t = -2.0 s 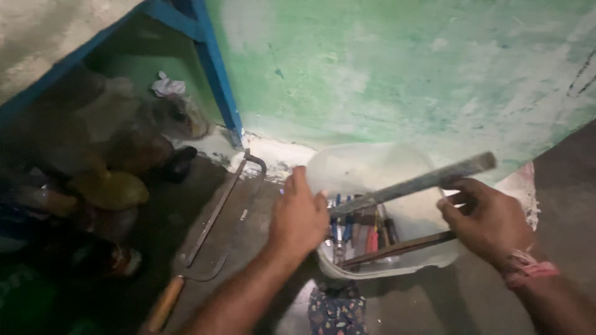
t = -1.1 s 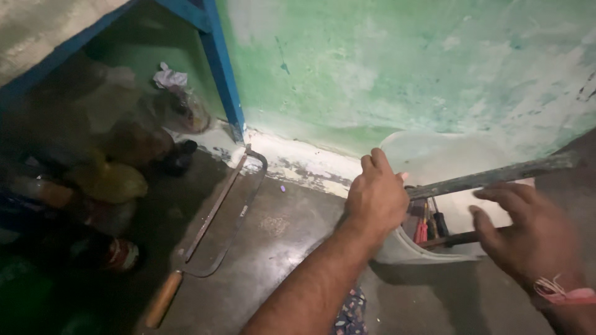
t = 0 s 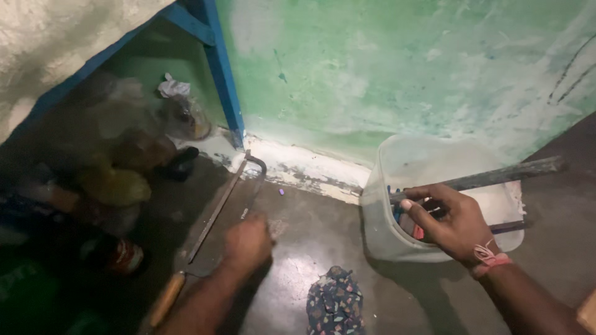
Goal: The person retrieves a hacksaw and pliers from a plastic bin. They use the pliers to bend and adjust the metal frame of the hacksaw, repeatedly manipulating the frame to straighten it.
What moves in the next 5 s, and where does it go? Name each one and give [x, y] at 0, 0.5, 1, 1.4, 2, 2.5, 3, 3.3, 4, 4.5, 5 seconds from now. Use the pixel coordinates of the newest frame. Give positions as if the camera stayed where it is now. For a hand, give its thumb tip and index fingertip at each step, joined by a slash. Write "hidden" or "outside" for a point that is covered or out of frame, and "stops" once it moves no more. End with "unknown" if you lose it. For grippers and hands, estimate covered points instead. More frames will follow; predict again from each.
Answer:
hacksaw with wooden handle: [216, 221] [216, 221] [216, 221] [216, 221] [216, 221] [232, 214] [243, 218] [248, 220] [257, 210] [284, 202] [285, 211]
translucent plastic bin of tools: [441, 198] [437, 196] [437, 193] [438, 192] [441, 194] [443, 199] [445, 205] [451, 219] [463, 223] [447, 217] [447, 217]
tiny purple scrap: [281, 192] [281, 192] [277, 189] [290, 188] [306, 187] stops
left hand: [271, 240]/[263, 230] [232, 231]/[231, 231] [276, 198]/[275, 194] [297, 190]/[299, 187] [264, 218]/[248, 203] [243, 232]/[237, 227] [253, 238]/[247, 231] [257, 236]/[247, 232] [259, 221]/[251, 218] [288, 216]/[282, 210] [301, 237]/[296, 228]
right hand: [407, 207]/[407, 195] [403, 205]/[406, 194] [401, 204]/[405, 197] [404, 206]/[399, 194] [401, 207]/[402, 200] [394, 252]/[396, 217] [400, 254]/[401, 225] [406, 274]/[406, 241] [403, 251]/[378, 206] [383, 221]/[384, 182] [347, 176]/[352, 163]

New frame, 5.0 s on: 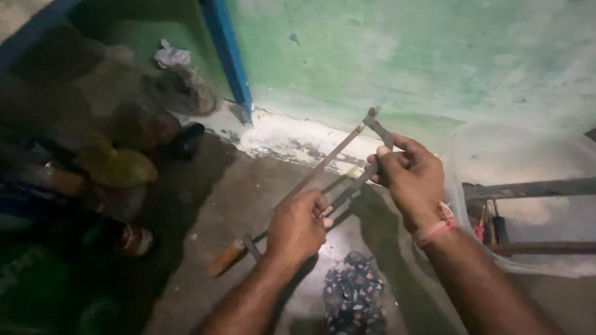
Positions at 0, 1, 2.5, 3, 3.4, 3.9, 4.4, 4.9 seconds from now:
hacksaw with wooden handle: [315, 191] [306, 203] [293, 226] [286, 222] stops
left hand: [329, 219]/[322, 209] [350, 227]/[352, 196] [351, 199]/[357, 188] [358, 188]/[356, 171] [349, 168]/[337, 139] [349, 159]/[345, 160] [350, 154]/[346, 154] [370, 165]/[363, 166]
right hand: [383, 151]/[387, 137] [396, 169]/[397, 159] [395, 171]/[394, 177] [400, 177]/[394, 174] [403, 185]/[393, 179] [403, 197]/[395, 174] [424, 176]/[407, 195] [412, 187]/[400, 198]

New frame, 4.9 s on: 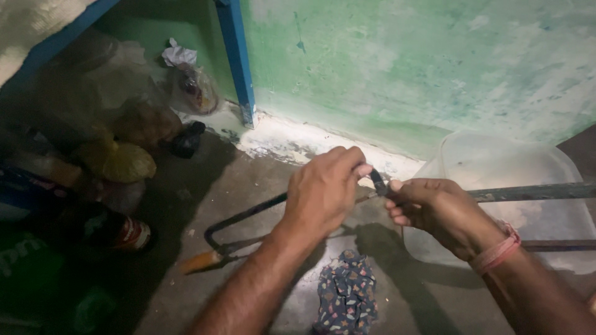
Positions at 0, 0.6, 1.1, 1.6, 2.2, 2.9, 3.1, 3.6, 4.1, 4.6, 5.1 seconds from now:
hacksaw with wooden handle: [289, 214] [290, 219] [291, 211] [293, 205] [292, 210] [290, 212] [285, 213] [284, 207] [282, 216] [284, 220] [300, 224]
left hand: [363, 165]/[356, 166] [372, 182]/[365, 181] [369, 196]/[378, 184] [366, 195]/[377, 186] [369, 193]/[373, 189] [368, 188]/[369, 190] [360, 175]/[354, 181] [361, 171]/[360, 158] [359, 200]/[358, 189] [361, 193]/[367, 186] [241, 215]/[243, 197]
right hand: [398, 188]/[388, 198] [400, 187]/[391, 195] [388, 195]/[396, 200] [386, 202]/[407, 209] [391, 204]/[402, 197] [394, 210]/[405, 217] [387, 214]/[374, 194] [392, 202]/[384, 189] [388, 194]/[385, 189] [395, 190]/[387, 194] [392, 200]/[387, 203]

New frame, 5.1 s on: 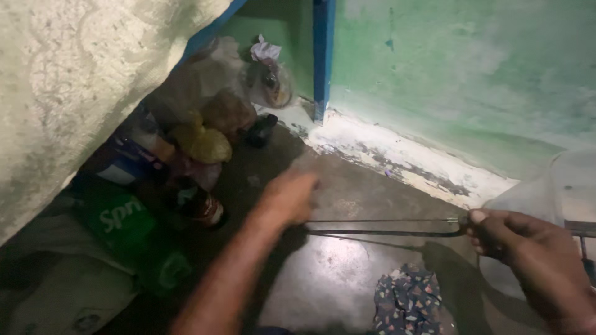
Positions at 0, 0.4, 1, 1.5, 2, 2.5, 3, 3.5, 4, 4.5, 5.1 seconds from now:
hacksaw with wooden handle: [368, 227] [362, 224] [342, 228] [362, 220] [379, 208] [367, 218] [362, 215] [360, 224] [354, 235] [355, 236] [384, 226]
left hand: [309, 208]/[312, 191] [281, 228]/[277, 216] [252, 232]/[250, 222] [271, 241]/[268, 233] [359, 231]/[350, 199] [474, 199]/[468, 181] [476, 189]/[460, 177] [475, 183]/[470, 175] [465, 209]/[454, 206] [464, 210]/[451, 205] [420, 227]/[428, 207]
right hand: [481, 219]/[471, 221] [481, 206]/[473, 203] [486, 190]/[465, 193] [484, 203]/[473, 192] [491, 208]/[481, 195] [499, 228]/[484, 214] [513, 204]/[486, 223] [499, 206]/[484, 215] [500, 207]/[484, 211] [500, 206]/[481, 206] [498, 208]/[484, 213]

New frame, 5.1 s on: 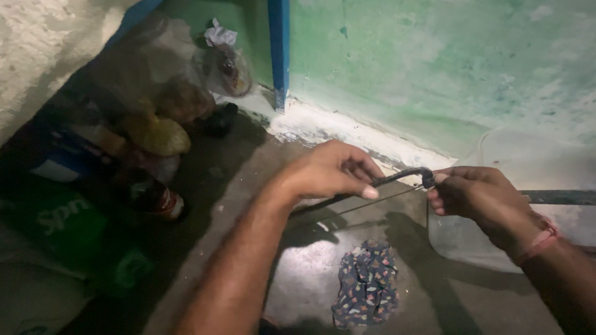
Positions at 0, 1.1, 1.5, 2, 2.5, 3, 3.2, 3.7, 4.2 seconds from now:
hacksaw with wooden handle: [345, 202] [330, 131] [311, 129] [302, 135] [306, 139] [304, 138] [304, 137] [306, 138] [322, 143]
left hand: [375, 198]/[382, 179] [308, 90]/[316, 85] [286, 89]/[292, 89] [285, 92]/[292, 94] [291, 89]/[296, 91] [287, 90]/[292, 92] [282, 94]/[288, 95] [278, 98]/[284, 98] [299, 94]/[303, 95]
right hand: [442, 177]/[431, 183] [348, 224]/[340, 209] [348, 224]/[342, 215] [346, 232]/[342, 223] [345, 234]/[341, 231] [348, 240]/[345, 227] [349, 238]/[347, 225] [352, 233]/[351, 223] [348, 234]/[346, 228]

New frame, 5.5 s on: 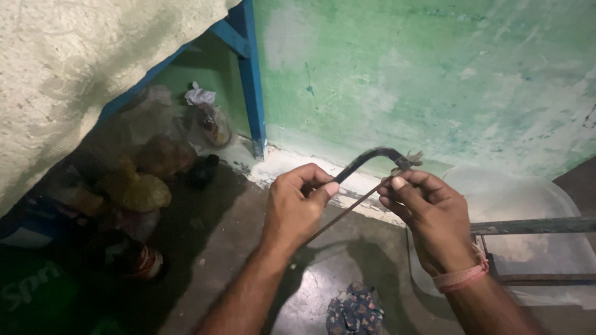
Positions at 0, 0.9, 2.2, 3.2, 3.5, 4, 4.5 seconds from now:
hacksaw with wooden handle: [335, 205] [352, 232] [346, 241] [346, 240] [346, 239] [342, 218] [333, 213]
left hand: [335, 188]/[332, 188] [390, 258]/[380, 239] [394, 271]/[378, 252] [393, 272]/[381, 255] [388, 263]/[379, 247] [354, 203]/[353, 198] [339, 187]/[342, 184]
right hand: [400, 182]/[394, 179] [410, 185]/[403, 184] [408, 194]/[402, 193] [411, 196]/[402, 190] [415, 198]/[408, 184] [425, 193]/[421, 185] [447, 178]/[426, 166]

